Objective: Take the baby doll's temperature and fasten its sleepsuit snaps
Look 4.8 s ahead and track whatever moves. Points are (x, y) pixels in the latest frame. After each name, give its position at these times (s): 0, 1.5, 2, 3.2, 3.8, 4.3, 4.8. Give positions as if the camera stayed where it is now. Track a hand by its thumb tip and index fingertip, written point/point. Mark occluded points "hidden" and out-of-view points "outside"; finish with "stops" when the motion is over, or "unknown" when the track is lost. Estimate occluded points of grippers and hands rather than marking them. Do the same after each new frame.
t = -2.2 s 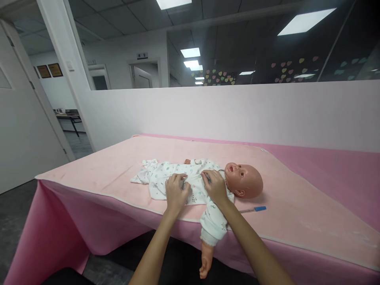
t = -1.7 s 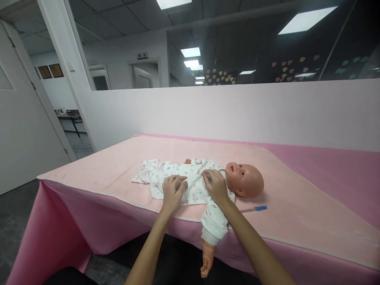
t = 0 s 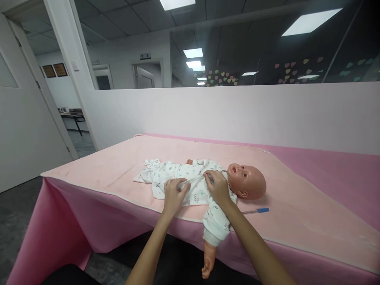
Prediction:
glass thermometer with blue cap: (256, 211) (256, 211) (254, 210) (236, 168) hidden hidden hidden
left hand: (189, 184)/(188, 182) (178, 174)/(181, 170) (210, 165)/(212, 167) (209, 153)/(205, 152) (215, 153)/(210, 152) (182, 153)/(193, 149) (195, 161)/(196, 160)
right hand: (206, 175)/(204, 176) (213, 176)/(208, 175) (260, 191)/(256, 187) (241, 166)/(247, 149) unknown

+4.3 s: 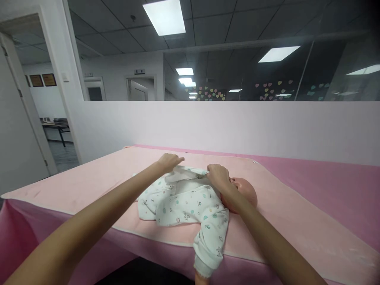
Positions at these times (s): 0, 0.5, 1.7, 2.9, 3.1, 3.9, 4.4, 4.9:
left hand: (173, 168)/(184, 163) (186, 175)/(188, 175) (191, 172)/(183, 178) stops
right hand: (212, 175)/(210, 175) (223, 180)/(221, 184) (237, 181)/(229, 185) (242, 175)/(234, 179) (246, 173)/(237, 175) (244, 174)/(236, 177) (247, 173)/(238, 176) (249, 171)/(239, 175)

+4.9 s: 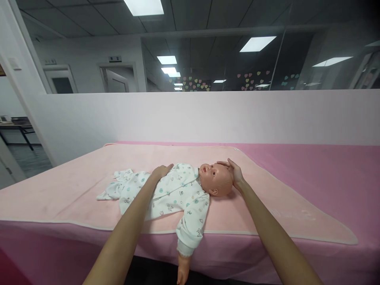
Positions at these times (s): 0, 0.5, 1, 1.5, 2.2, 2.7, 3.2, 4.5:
left hand: (173, 165)/(168, 174) (173, 165)/(168, 174) (173, 165)/(168, 174) (173, 165)/(168, 174) (172, 166)/(170, 167) (201, 182)/(197, 179) (182, 161)/(180, 168) unknown
right hand: (227, 159)/(218, 163) (224, 160)/(217, 164) (222, 162)/(215, 167) (221, 163)/(214, 167) (222, 162)/(215, 166) (221, 163)/(215, 169) (190, 170)/(191, 175) (198, 146)/(195, 155)

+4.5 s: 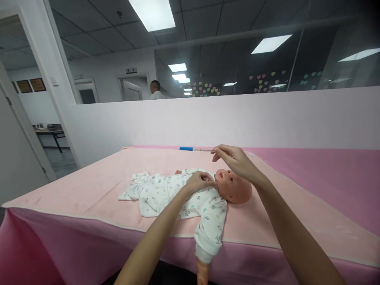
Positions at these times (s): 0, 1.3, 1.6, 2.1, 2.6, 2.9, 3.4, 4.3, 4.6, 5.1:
glass thermometer with blue cap: (197, 150) (250, 213) (254, 214) stops
right hand: (217, 150)/(213, 159) (255, 206)/(250, 201) (206, 185)/(202, 174) (211, 185)/(205, 182) stops

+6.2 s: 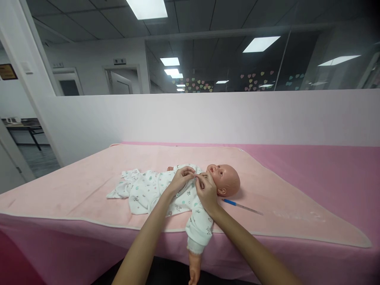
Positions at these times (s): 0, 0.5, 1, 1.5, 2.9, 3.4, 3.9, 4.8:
left hand: (196, 175)/(195, 173) (196, 175)/(195, 174) (197, 176)/(197, 174) (196, 176)/(196, 174) (179, 181)/(183, 179) (179, 179)/(183, 179) (177, 180)/(183, 179) (179, 183)/(182, 175)
right hand: (199, 179)/(194, 176) (198, 180)/(194, 177) (198, 180)/(195, 179) (198, 180)/(195, 178) (185, 182)/(181, 182) (184, 184)/(181, 184) (183, 183)/(179, 181) (183, 180)/(179, 182)

